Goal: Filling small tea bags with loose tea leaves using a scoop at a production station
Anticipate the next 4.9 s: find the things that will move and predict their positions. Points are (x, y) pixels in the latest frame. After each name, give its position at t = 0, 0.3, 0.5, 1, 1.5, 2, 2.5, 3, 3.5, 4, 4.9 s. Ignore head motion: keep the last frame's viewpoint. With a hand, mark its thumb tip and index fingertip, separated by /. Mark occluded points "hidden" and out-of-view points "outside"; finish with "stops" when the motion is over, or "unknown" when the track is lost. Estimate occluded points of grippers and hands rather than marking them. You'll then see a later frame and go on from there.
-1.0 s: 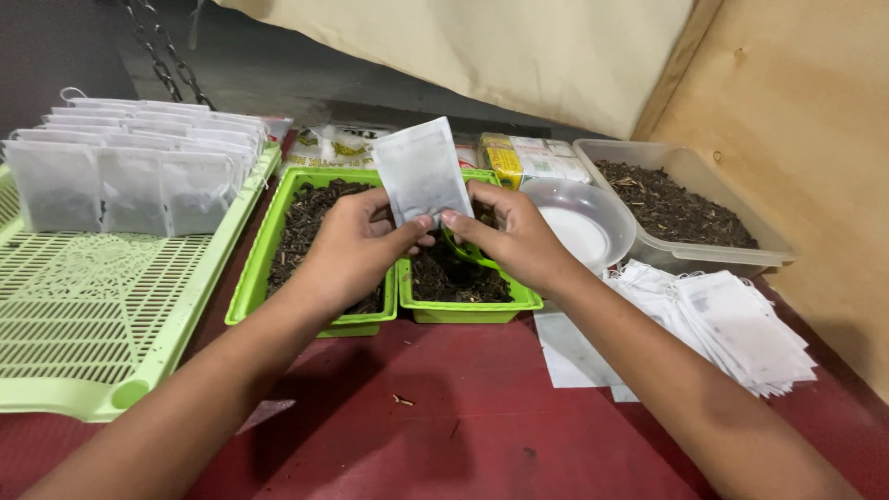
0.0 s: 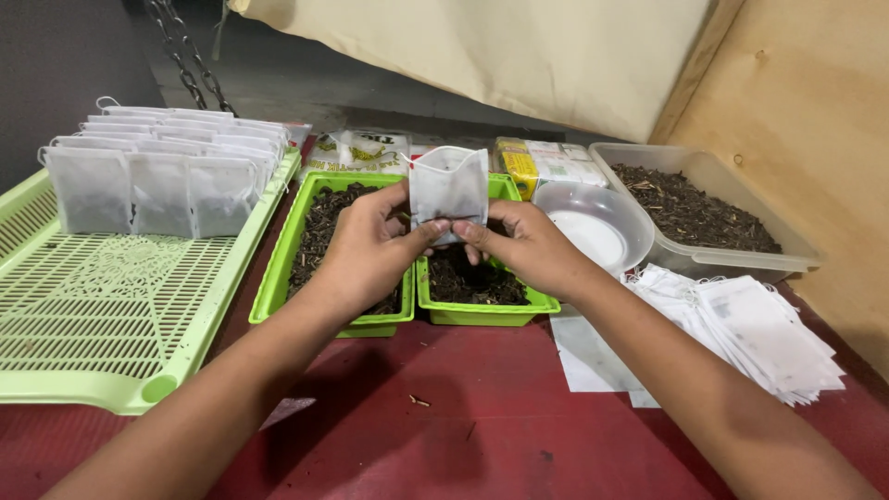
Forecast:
white drawstring tea bag: (449, 194) (449, 188) (449, 196) (445, 207) (447, 230) (448, 223) (452, 219) (451, 220) (460, 217) stops
left hand: (442, 224)/(438, 187) (445, 212)/(440, 187) (451, 210)/(443, 179) (443, 209)/(441, 181) (448, 228)/(448, 213) (447, 213)/(447, 196) (456, 216)/(454, 209) (442, 220)/(436, 202) (447, 223)/(441, 222) (444, 219)/(437, 223) (462, 217)/(454, 223)
right hand: (459, 222)/(454, 241) (463, 220)/(460, 238) (461, 220)/(449, 222) (464, 222)/(441, 208) (453, 237)/(438, 225) (465, 221)/(450, 209) (470, 210)/(449, 204) (458, 231)/(448, 215) (464, 214)/(457, 204) (466, 241)/(451, 239) (469, 243)/(446, 235)

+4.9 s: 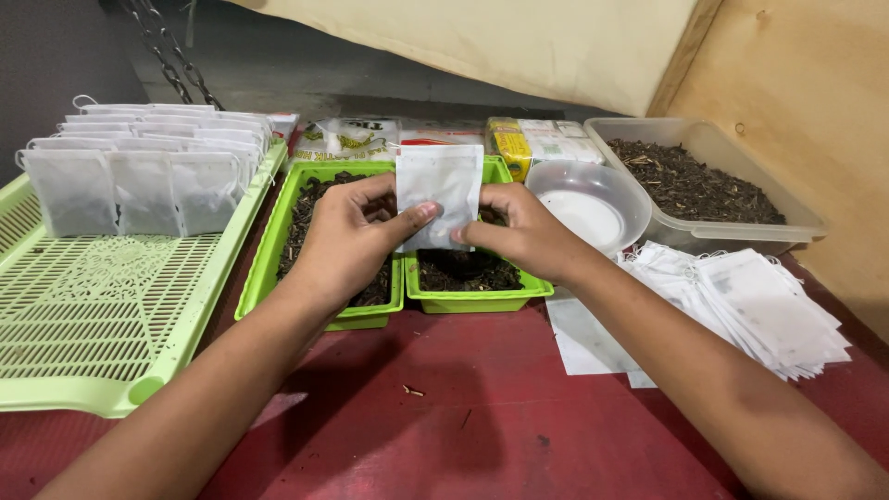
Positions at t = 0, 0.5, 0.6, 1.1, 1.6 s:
white drawstring tea bag: (438, 197) (447, 183) (445, 183) (441, 179) (441, 172)
left hand: (444, 201)/(436, 207) (444, 221)/(437, 207) (447, 217)/(441, 202) (439, 214)/(433, 201) (440, 229)/(438, 204)
right hand: (454, 228)/(431, 221) (462, 220)/(442, 211) (462, 220)/(440, 212) (452, 226)/(436, 207) (456, 219)/(436, 192)

